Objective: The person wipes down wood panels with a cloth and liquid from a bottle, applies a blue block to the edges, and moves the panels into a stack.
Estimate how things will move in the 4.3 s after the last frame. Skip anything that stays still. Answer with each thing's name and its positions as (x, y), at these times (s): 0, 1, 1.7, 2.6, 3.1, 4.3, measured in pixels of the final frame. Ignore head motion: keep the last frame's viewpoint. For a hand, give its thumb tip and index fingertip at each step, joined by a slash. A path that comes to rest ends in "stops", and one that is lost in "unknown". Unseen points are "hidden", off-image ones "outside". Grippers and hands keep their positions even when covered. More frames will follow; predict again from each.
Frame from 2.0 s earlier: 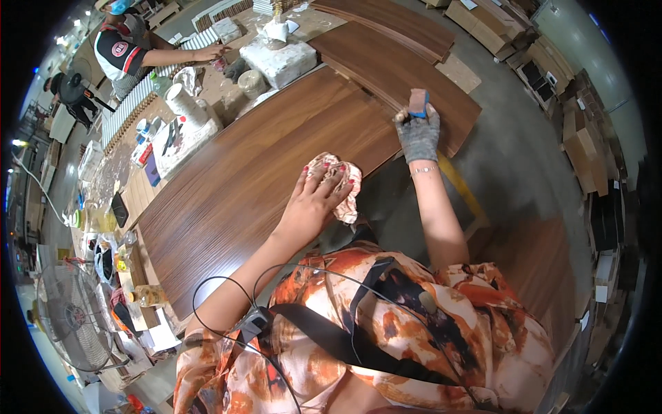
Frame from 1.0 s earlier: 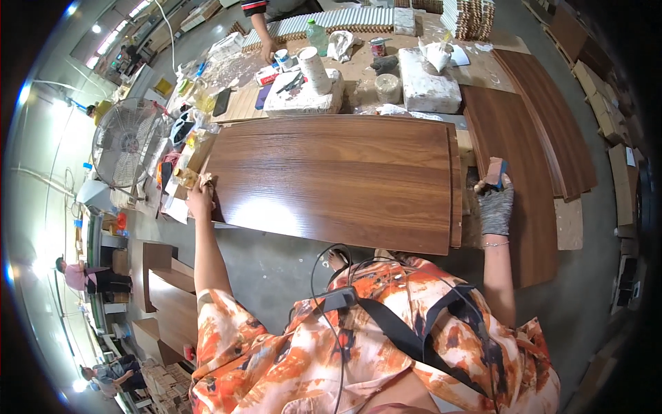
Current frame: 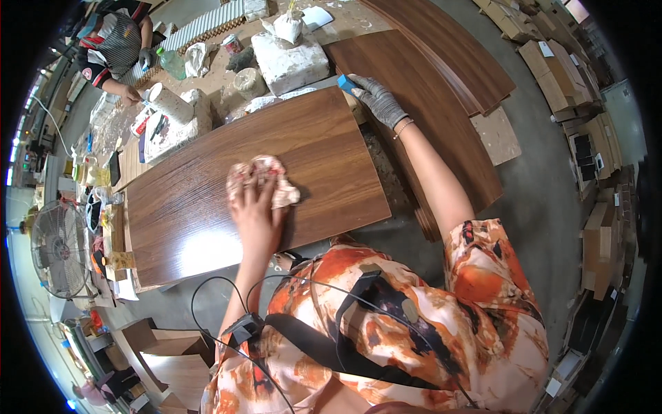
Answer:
stained crumpled cloth: (263, 181) (275, 180) (307, 189) (332, 103) (318, 75) (383, 209)
blue sanding block: (346, 84) (379, 164) (416, 220) (299, 221) (303, 214) (468, 156)
left hand: (276, 204)/(273, 176) (288, 203)/(286, 173) (313, 218)/(319, 187) (330, 119)/(345, 103) (318, 82)/(324, 69) (366, 233)/(392, 218)
right hand: (352, 91)/(349, 75) (388, 176)/(384, 154) (425, 233)/(422, 208) (311, 227)/(299, 209) (317, 222)/(304, 203) (474, 168)/(460, 151)

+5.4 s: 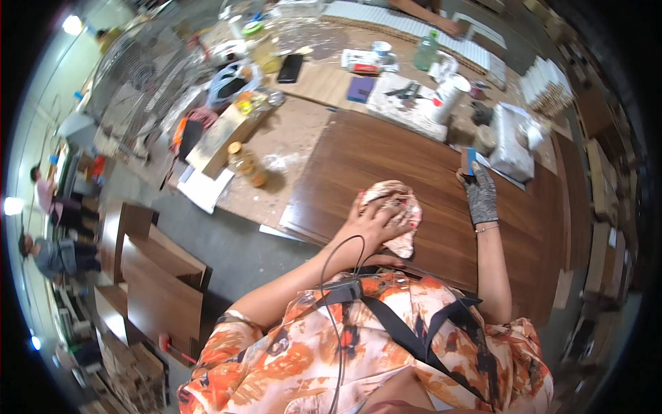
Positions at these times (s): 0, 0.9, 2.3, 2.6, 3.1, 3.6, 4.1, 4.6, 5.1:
stained crumpled cloth: (393, 213) (388, 236) (136, 274) (145, 305) (131, 297) (137, 282) (147, 280) stops
blue sanding block: (469, 161) (404, 135) (121, 268) (133, 306) (122, 300) (135, 293) (149, 292) stops
left hand: (399, 265)/(412, 225) (388, 258)/(394, 243) (128, 271)/(130, 269) (135, 307)/(139, 306) (123, 300)/(126, 302) (134, 288)/(138, 294) (146, 287)/(151, 294) stops
right hand: (476, 165)/(469, 161) (412, 134)/(402, 135) (121, 262)/(124, 266) (121, 267)/(127, 270) (120, 239)/(122, 238) (120, 250)/(120, 251) (123, 272)/(124, 272) (126, 281)/(127, 277) (134, 292)/(135, 287)

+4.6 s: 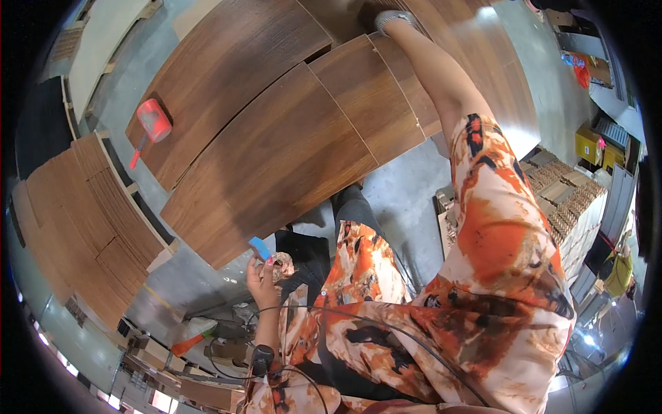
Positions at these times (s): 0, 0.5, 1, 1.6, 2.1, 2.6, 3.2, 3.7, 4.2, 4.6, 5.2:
stained crumpled cloth: (280, 266) (278, 263) (279, 263) (275, 260) (275, 266) (278, 266) (228, 253) (215, 250) (229, 240) (237, 233) (255, 243)
blue sanding block: (260, 248) (257, 246) (257, 248) (254, 241) (252, 247) (256, 248) (207, 233) (197, 238) (211, 227) (219, 220) (237, 227)
brown wood panel: (269, 160) (269, 160) (269, 160) (269, 160) (269, 160) (269, 160) (273, 156) (282, 159) (302, 145) (305, 138) (301, 149)
left hand: (269, 261)/(259, 251) (265, 260)/(257, 251) (265, 259)/(259, 250) (263, 256)/(257, 246) (262, 261)/(256, 251) (262, 263)/(254, 252) (209, 243)/(208, 237) (199, 242)/(211, 235) (214, 233)/(224, 227) (221, 226)/(229, 221) (240, 236)/(242, 230)
right hand: (365, 20)/(375, 20) (330, 29)/(336, 43) (335, 25)/(338, 38) (309, 53)/(313, 49) (295, 56)/(300, 54) (313, 29)/(320, 33) (339, 143)/(361, 125) (371, 118)/(400, 108) (412, 99)/(428, 98) (418, 124)/(428, 117) (298, 102)/(298, 93)

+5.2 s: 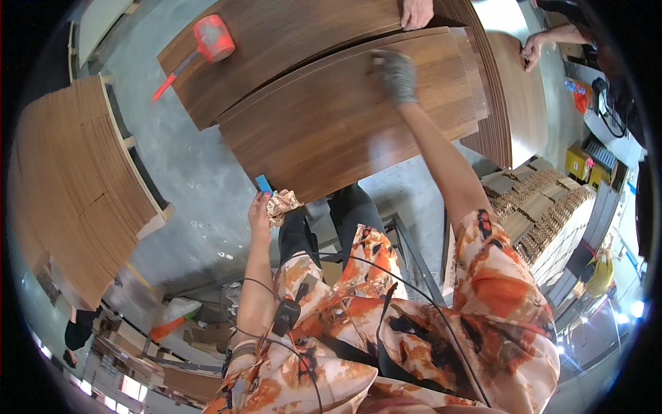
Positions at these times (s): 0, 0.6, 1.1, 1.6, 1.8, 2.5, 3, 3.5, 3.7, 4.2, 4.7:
stained crumpled cloth: (281, 205) (275, 214) (285, 204) (309, 199) (311, 197) (341, 192) (330, 193) (311, 216) (327, 201) stops
blue sanding block: (264, 184) (256, 199) (270, 185) (298, 174) (307, 170) (343, 162) (333, 163) (301, 191) (316, 174) stops
left hand: (267, 195)/(267, 189) (261, 207)/(257, 201) (275, 198)/(263, 185) (300, 189)/(292, 174) (306, 187)/(299, 173) (340, 179)/(337, 162) (327, 179)/(322, 163) (301, 206)/(292, 194) (319, 190)/(310, 178) (317, 189)/(307, 175) (315, 187)/(305, 173)
right hand: (375, 61)/(374, 54) (303, 75)/(309, 69) (438, 42)/(445, 41) (391, 140)/(406, 121) (380, 194)/(394, 174) (396, 215)/(400, 206) (412, 194)/(418, 185) (365, 20)/(366, 26) (392, 33)/(394, 35) (385, 35)/(386, 36) (429, 37)/(430, 33)

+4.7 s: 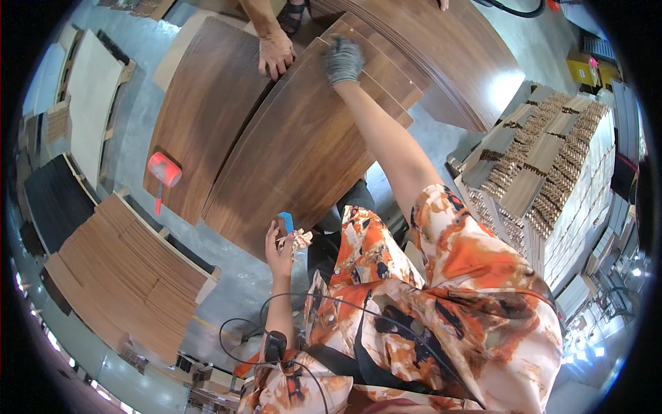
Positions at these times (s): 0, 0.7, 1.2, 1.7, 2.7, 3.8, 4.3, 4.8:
stained crumpled cloth: (300, 239) (322, 222) (321, 222) (316, 226) (287, 278) (316, 246) (314, 240) (321, 236)
blue sanding block: (286, 223) (312, 199) (311, 200) (307, 203) (292, 258) (311, 221) (309, 213) (316, 208)
left hand: (290, 234)/(279, 226) (313, 214)/(307, 203) (312, 214)/(306, 203) (308, 217)/(300, 206) (288, 270)/(287, 257) (310, 239)/(306, 228) (309, 231)/(304, 219) (316, 225)/(309, 212)
right hand: (333, 46)/(335, 39) (369, 75)/(378, 69) unknown

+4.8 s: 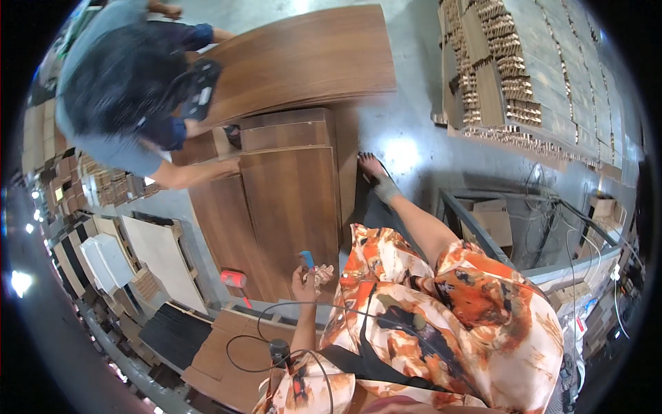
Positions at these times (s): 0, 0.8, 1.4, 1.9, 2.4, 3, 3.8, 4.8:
stained crumpled cloth: (323, 274) (314, 315) (319, 323) (353, 334) (393, 354) (422, 371) (452, 385) (468, 379)
blue sanding block: (306, 260) (297, 307) (305, 313) (355, 325) (407, 346) (436, 383) (463, 391) (481, 380)
left hand: (312, 270)/(306, 265) (305, 316)/(298, 309) (309, 321)/(302, 313) (353, 332)/(352, 325) (400, 354)/(399, 346) (423, 374)/(423, 369) (454, 386)/(454, 385) (460, 379)/(471, 379)
right hand: (375, 185)/(371, 172) (384, 236)/(386, 230) (322, 314)/(331, 306) (381, 316)/(385, 308) (404, 347)/(401, 343) (434, 387)/(438, 378) (461, 395)/(463, 389) (479, 381)/(481, 379)

